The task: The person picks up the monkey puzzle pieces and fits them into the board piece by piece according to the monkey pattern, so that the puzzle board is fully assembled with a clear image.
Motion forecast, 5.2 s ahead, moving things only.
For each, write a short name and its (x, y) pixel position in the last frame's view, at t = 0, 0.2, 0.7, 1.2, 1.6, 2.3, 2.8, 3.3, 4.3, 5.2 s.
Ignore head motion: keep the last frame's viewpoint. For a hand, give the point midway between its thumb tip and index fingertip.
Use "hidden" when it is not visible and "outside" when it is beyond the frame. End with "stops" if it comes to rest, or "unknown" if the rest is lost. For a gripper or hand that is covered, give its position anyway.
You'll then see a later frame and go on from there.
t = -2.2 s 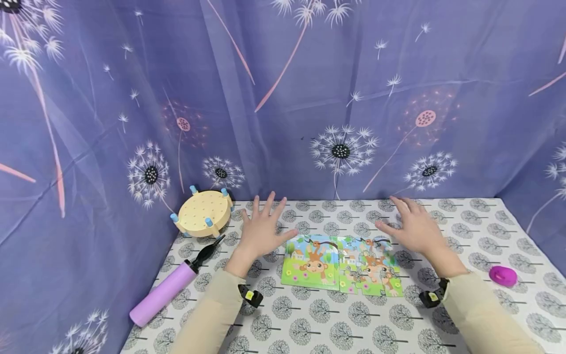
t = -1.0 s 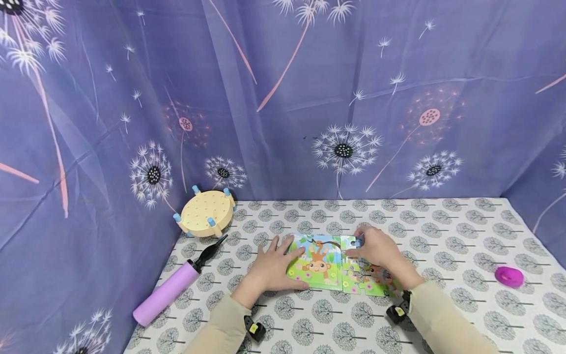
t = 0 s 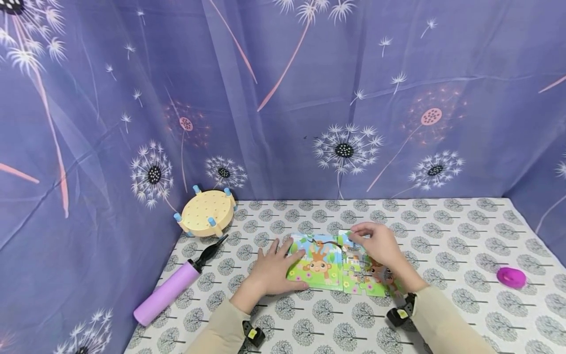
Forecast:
sky and leaves corner puzzle piece: (348, 239) (337, 237) (311, 241) (302, 242) stops
monkey tail and branch puzzle piece: (369, 244) (369, 244) (369, 244) (369, 244) (369, 244) (369, 244) (369, 244) (370, 245) (368, 245) (341, 242)
right hand: (352, 235) (342, 234) (318, 236) (310, 237) (311, 237) (356, 228) (372, 242) (375, 248) (379, 244) (352, 240)

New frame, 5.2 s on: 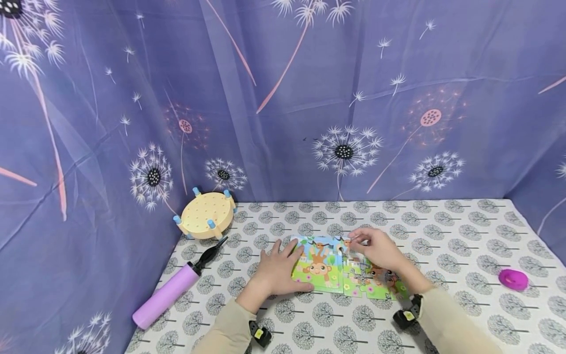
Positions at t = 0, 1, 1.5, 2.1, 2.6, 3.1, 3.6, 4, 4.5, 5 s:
monkey tail and branch puzzle piece: (341, 244) (317, 243) stops
right hand: (352, 242) (324, 243) (333, 239) (379, 235) (391, 246) (393, 248) (394, 250) (396, 250) (399, 244) (392, 236)

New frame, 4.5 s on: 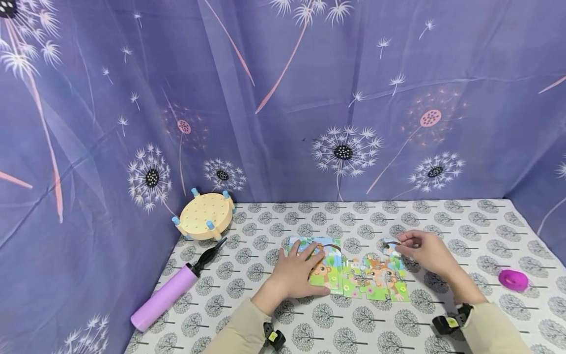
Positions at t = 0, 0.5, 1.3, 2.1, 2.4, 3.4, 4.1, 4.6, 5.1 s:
dark branch corner puzzle piece: (392, 246) (385, 241) (336, 246) stops
right hand: (399, 245) (392, 237) (345, 241) (337, 244) (341, 243) (356, 268) (358, 267) (360, 264) (363, 267)

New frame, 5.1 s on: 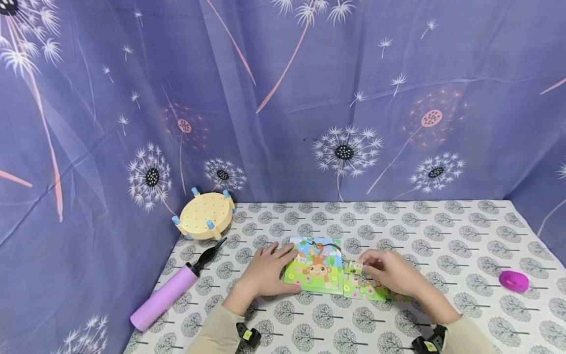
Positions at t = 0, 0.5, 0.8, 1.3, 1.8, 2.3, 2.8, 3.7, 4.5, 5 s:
white house and grass puzzle piece: (354, 267) (325, 260) (306, 261) (300, 261) (299, 261) (299, 261) (299, 261) hidden hidden hidden
left hand: (303, 268) (302, 267) (302, 268) (301, 272) (301, 272) (302, 272) (306, 269) (314, 270) stops
right hand: (363, 267) (334, 261) (316, 261) (310, 261) (324, 255) (360, 255) (377, 269) (381, 272) (375, 270) (377, 265)

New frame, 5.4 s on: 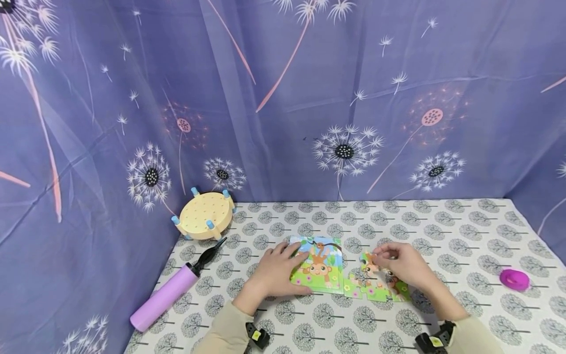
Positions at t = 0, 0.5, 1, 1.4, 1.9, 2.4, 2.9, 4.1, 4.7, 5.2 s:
monkey body center puzzle piece: (370, 263) (334, 260) (317, 259) stops
monkey ear and tree puzzle piece: (394, 267) (394, 267) (394, 267) (394, 267) (394, 267) (394, 267) (394, 267) (394, 267) (394, 266) (383, 263)
left hand: (314, 270) (313, 271) (313, 270) (314, 270) (314, 270) (315, 270) (324, 274) stops
right hand: (375, 258) (343, 255) (324, 258) (322, 259) (326, 256) (360, 251) (393, 261) (400, 273) (402, 267) (392, 260)

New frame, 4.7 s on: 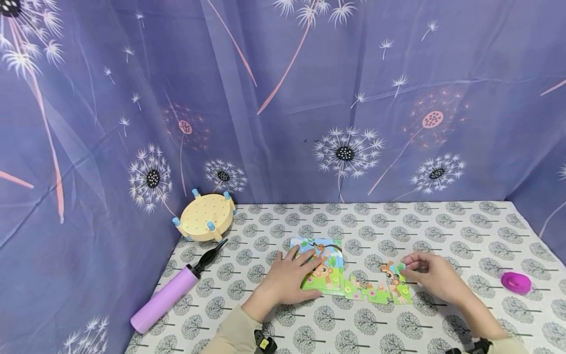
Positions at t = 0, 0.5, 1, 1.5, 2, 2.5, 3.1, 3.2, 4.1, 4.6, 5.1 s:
monkey ear and tree puzzle piece: (395, 268) (383, 264) (353, 264) (333, 263) (332, 263) (334, 264) (334, 264) (334, 264) (334, 264) hidden hidden
green flowery corner puzzle piece: (356, 288) (356, 288) (356, 288) (356, 288) (356, 288) (356, 288) (355, 288) (355, 288) (352, 282) (317, 270) (296, 272)
left hand: (326, 275) (325, 274) (324, 275) (324, 275) (325, 275) (327, 276) (327, 276) (325, 276) (304, 270) stops
right hand: (403, 270) (393, 262) (361, 260) (341, 260) (339, 259) (351, 265) (355, 291) (356, 291) (357, 277) (325, 263) (306, 266)

